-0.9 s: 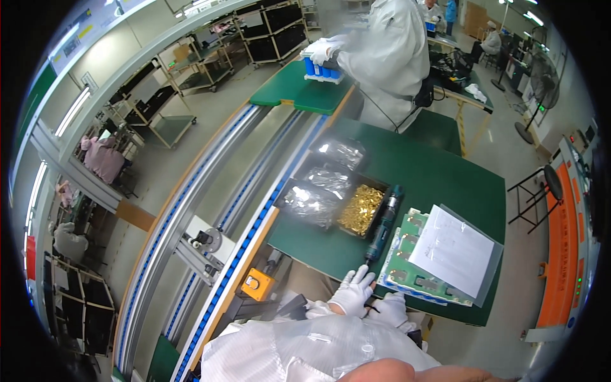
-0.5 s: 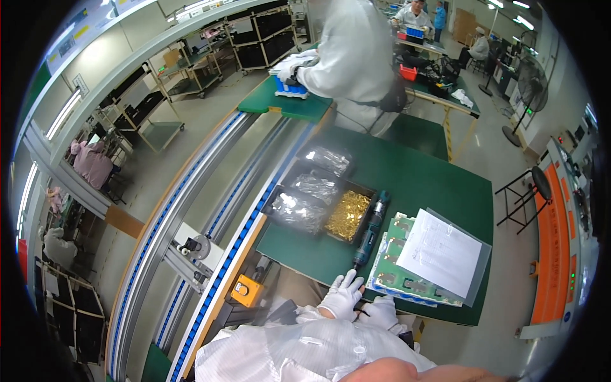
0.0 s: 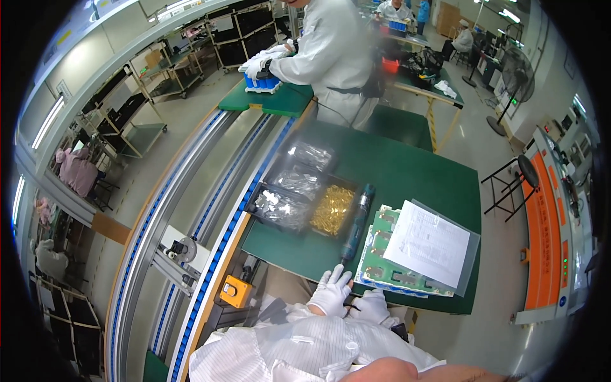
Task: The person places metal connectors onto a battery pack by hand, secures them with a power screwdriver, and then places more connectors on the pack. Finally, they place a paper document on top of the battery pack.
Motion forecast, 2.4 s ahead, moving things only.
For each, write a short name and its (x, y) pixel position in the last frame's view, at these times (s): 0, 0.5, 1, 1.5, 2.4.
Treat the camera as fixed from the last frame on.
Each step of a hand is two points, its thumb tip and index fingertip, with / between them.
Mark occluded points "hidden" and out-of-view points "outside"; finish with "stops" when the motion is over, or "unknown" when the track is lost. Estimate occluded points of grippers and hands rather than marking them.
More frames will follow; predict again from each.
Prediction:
right hand: (351, 310)/(358, 309) (350, 312)/(356, 310) (350, 311)/(357, 309) (347, 312)/(354, 308) outside

